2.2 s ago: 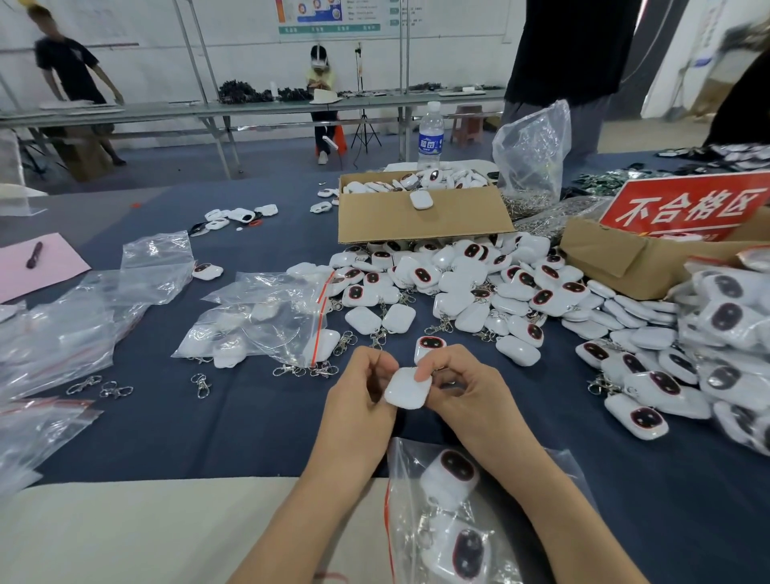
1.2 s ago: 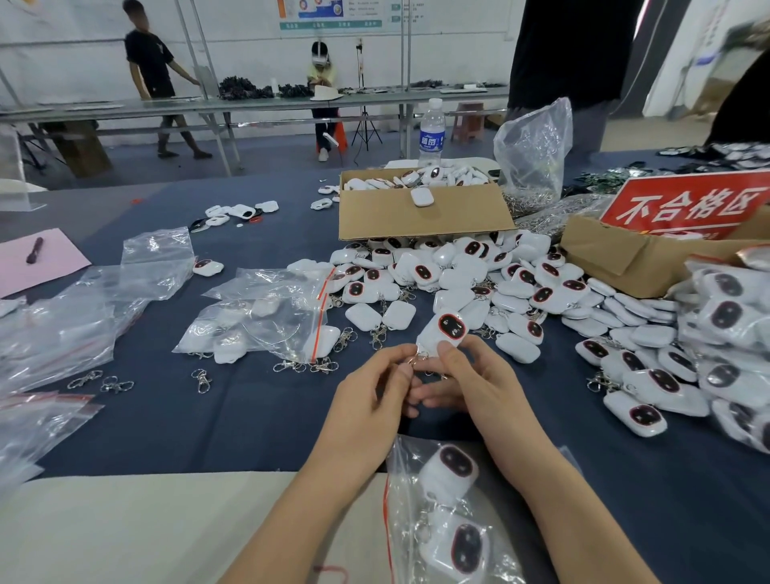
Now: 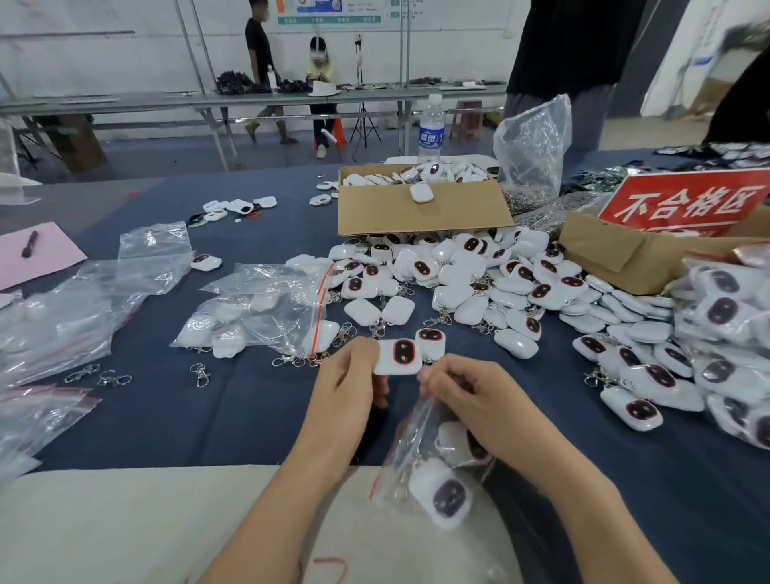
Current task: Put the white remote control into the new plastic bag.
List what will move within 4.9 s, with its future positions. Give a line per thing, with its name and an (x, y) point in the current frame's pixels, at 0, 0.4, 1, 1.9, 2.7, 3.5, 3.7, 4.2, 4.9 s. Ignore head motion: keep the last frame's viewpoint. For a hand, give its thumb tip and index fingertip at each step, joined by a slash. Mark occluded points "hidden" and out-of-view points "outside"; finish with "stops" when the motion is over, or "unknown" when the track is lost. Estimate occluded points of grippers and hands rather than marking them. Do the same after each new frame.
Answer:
clear zip bag with red seal: (448, 476) (451, 451) (467, 457) (447, 464) stops
white keychain remote: (396, 356) (409, 388) (443, 397) (452, 434) stops
white keychain remote: (430, 343) (430, 343) (430, 343) (430, 343) (419, 347) (420, 350) (422, 349) (417, 347) (412, 344)
left hand: (371, 348)/(377, 384) (403, 358)/(383, 396) (409, 409)/(451, 424) (411, 337)/(412, 339) (410, 340)/(421, 345) (415, 344)/(425, 338) (419, 350)/(430, 339) (423, 357)/(425, 334) (411, 359)/(414, 342)
right hand: (417, 370)/(424, 399) (443, 339)/(435, 368) (439, 337)/(438, 367) (456, 335)/(453, 314) (428, 336)/(419, 319) (427, 340)/(422, 318) (428, 341)/(420, 329) (426, 340)/(422, 325) (419, 350)/(415, 329)

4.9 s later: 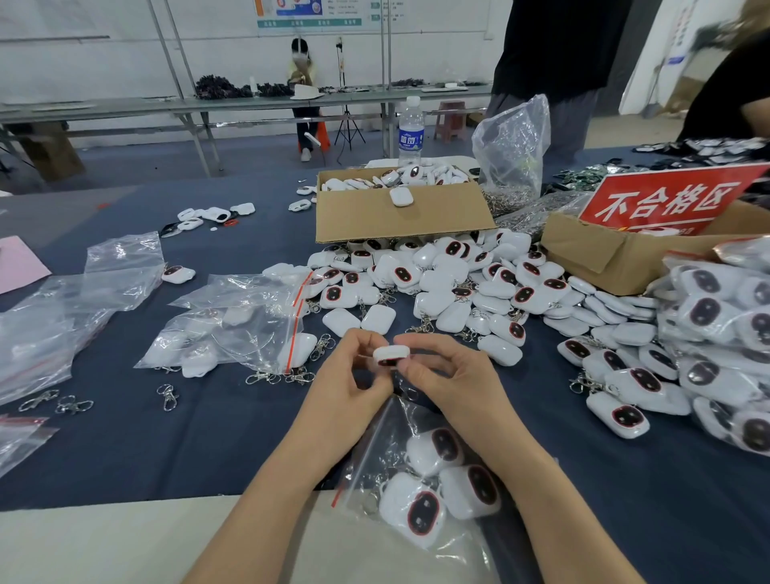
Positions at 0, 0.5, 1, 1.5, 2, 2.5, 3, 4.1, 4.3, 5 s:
white keychain remote: (391, 356) (399, 350) (408, 353) (404, 334) (352, 374) (424, 438) (438, 447) stops
white keychain remote: (499, 350) (499, 350) (499, 350) (499, 350) (499, 350) (499, 350) hidden (400, 359) stops
left hand: (391, 371)/(392, 354) (393, 358)/(388, 331) (391, 360)/(398, 342) (386, 341)/(391, 368) (334, 366)/(329, 388) (390, 433)/(387, 462) (347, 342)/(359, 360) (388, 338)/(405, 334) (383, 350)/(391, 324) (394, 350)/(397, 342)
right hand: (398, 363)/(392, 341) (402, 359)/(405, 342) (413, 361)/(417, 344) (406, 345)/(406, 357) (392, 361)/(385, 368) (383, 382)/(380, 375) (437, 339)/(422, 322) (382, 376)/(381, 320) (381, 370)/(392, 323) (409, 348)/(387, 341)

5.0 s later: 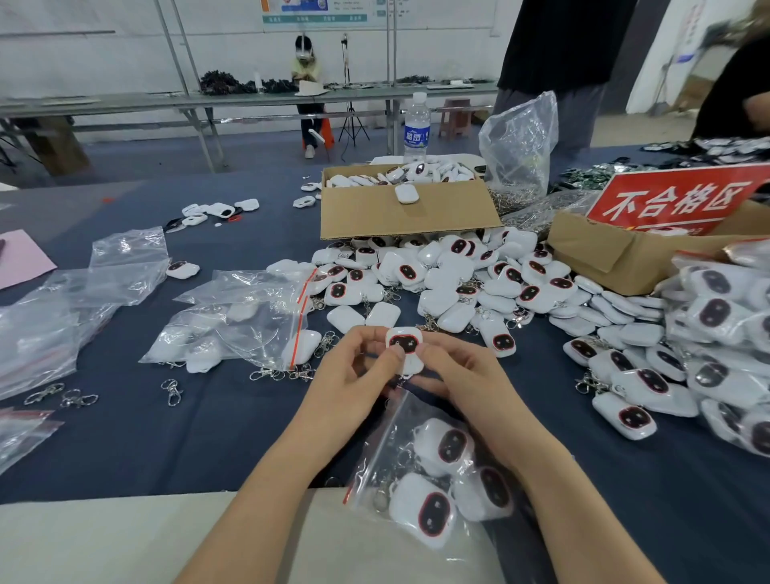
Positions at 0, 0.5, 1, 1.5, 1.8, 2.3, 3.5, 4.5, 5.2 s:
white keychain remote: (404, 352) (399, 353) (404, 354) (403, 352) (401, 355) (396, 351) (364, 369) (487, 498) (487, 498)
left hand: (399, 348)/(402, 340) (394, 344)/(404, 342) (401, 348)/(408, 343) (410, 360)/(412, 339) (412, 366)/(410, 341) (401, 365)/(398, 349) (362, 361)/(365, 361) (374, 355)/(389, 368) (361, 354)/(355, 327)
right hand: (414, 347)/(393, 339) (408, 350)/(386, 334) (409, 340)/(390, 336) (411, 340)/(392, 337) (409, 344)/(392, 337) (405, 358)/(391, 335) (413, 354)/(396, 344) (408, 371)/(395, 354) (490, 354)/(495, 321)

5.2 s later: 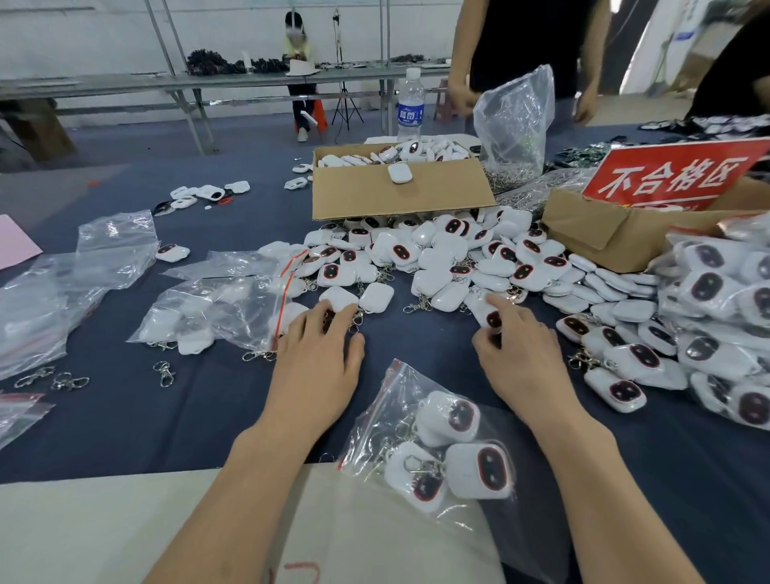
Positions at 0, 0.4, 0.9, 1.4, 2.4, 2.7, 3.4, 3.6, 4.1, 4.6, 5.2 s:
white keychain remote: (486, 312) (473, 312) (412, 332) (408, 337) (409, 337) (402, 334) (408, 331) (407, 344) (400, 322) (408, 334) (355, 406)
left hand: (354, 334)/(348, 307) (354, 330)/(353, 308) (411, 334)/(412, 318) (403, 331)/(408, 320) (398, 328)/(409, 316) (392, 321)/(407, 311) (411, 340)/(412, 319) (408, 347)/(413, 340) (387, 321)/(398, 297) (385, 304)/(409, 362) (363, 388)/(371, 385)
right hand: (483, 332)/(489, 300) (456, 324)/(458, 286) (419, 321)/(421, 288) (417, 323)/(405, 307) (416, 322)/(405, 315) (406, 338)/(400, 309) (411, 340)/(405, 311) (409, 345)/(407, 323) (399, 339)/(399, 304) (398, 334)/(410, 336) (394, 362)/(384, 344)

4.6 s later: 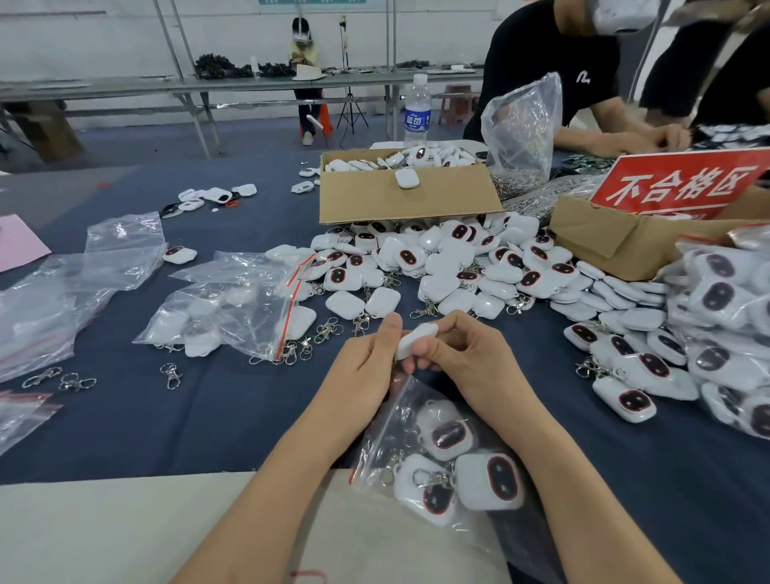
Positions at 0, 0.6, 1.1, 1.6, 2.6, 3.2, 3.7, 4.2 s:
clear zip bag with red seal: (449, 465) (451, 463) (464, 459) (461, 435) stops
white keychain remote: (416, 340) (362, 412) (440, 447) (458, 455) stops
white keychain remote: (383, 302) (383, 302) (383, 302) (383, 302) (420, 317) (418, 327) stops
left hand: (394, 310)/(417, 368) (371, 394)/(378, 391) (424, 377)/(421, 400) (364, 325)/(376, 325) (403, 316)/(428, 323) (412, 316)/(425, 326) (415, 313)/(431, 320) (423, 323)/(434, 315)
right hand: (407, 340)/(417, 342) (402, 368)/(392, 350) (410, 350)/(405, 333) (443, 314)/(432, 302) (427, 320)/(417, 319) (430, 317)/(416, 321) stops

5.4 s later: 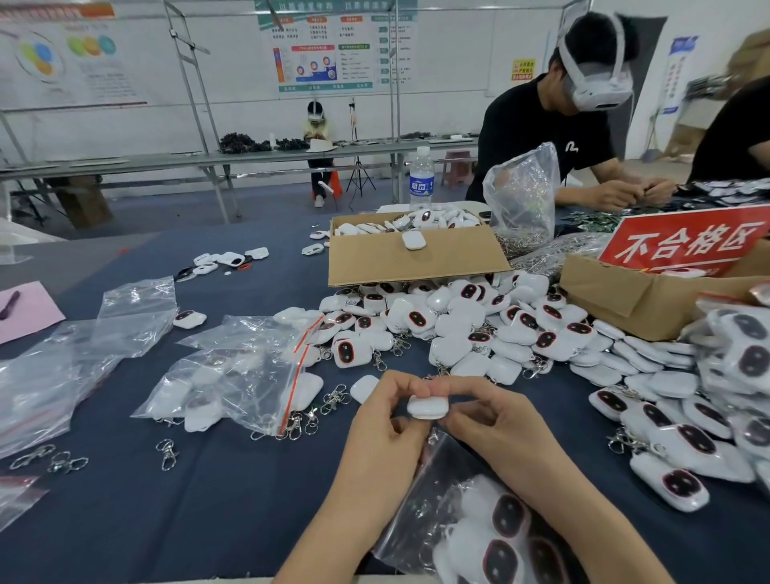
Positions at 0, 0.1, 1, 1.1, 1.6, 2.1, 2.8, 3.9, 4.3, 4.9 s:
clear zip bag with red seal: (481, 524) (481, 524) (490, 547) (495, 550) (511, 566) (499, 558) stops
white keychain remote: (427, 407) (428, 406) (422, 494) (421, 508) (462, 550) (458, 541) stops
white keychain remote: (366, 389) (366, 389) (366, 389) (366, 389) (366, 389) (380, 399) (453, 397) (454, 407) stops
left hand: (435, 406)/(432, 402) (432, 408)/(434, 401) (417, 476)/(414, 467) (422, 475)/(427, 473) (445, 487)/(431, 517) (389, 394)/(368, 370) (429, 392)/(452, 377) (439, 389)/(453, 384) (433, 387)/(454, 381) (427, 389)/(455, 383)
right hand: (440, 417)/(426, 391) (438, 415)/(425, 391) (438, 430)/(425, 411) (437, 429)/(425, 411) (438, 426)/(427, 410) (462, 399)/(444, 395) (462, 372)/(445, 380) (457, 390)/(445, 373) stops

